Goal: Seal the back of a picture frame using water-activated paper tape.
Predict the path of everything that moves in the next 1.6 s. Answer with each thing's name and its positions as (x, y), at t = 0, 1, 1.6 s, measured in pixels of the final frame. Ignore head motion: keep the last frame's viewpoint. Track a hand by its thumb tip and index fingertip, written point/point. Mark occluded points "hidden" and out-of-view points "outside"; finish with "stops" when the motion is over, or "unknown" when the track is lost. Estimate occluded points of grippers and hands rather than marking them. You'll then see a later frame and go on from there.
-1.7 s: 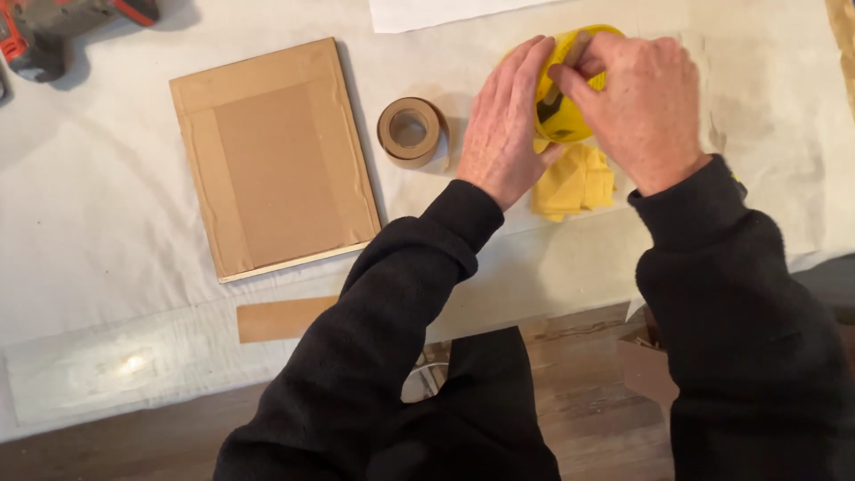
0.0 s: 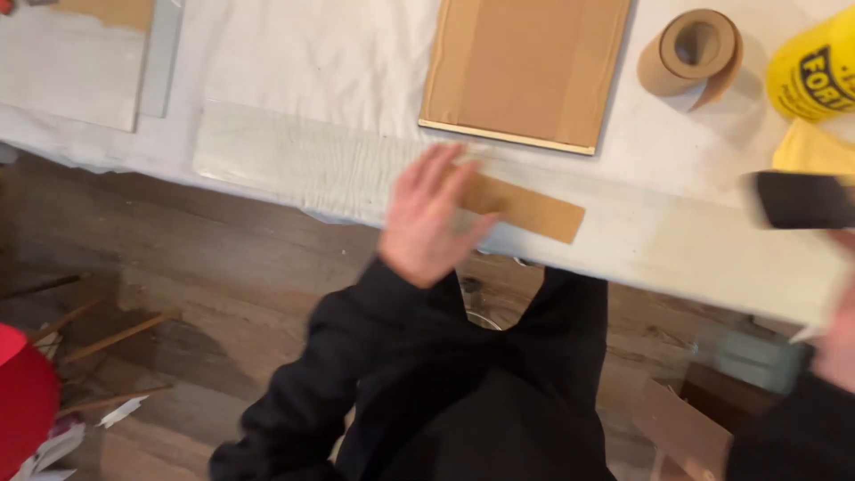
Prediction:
black foam brush with wooden handle: (839, 204) (594, 205) (580, 194)
strip of brown paper tape: (512, 204) (474, 202) (473, 204)
left hand: (501, 218)/(486, 169) (443, 219)/(403, 149) (427, 223)/(411, 180)
right hand: (849, 239)/(819, 239) (645, 193)/(621, 193) (614, 183)/(604, 181)

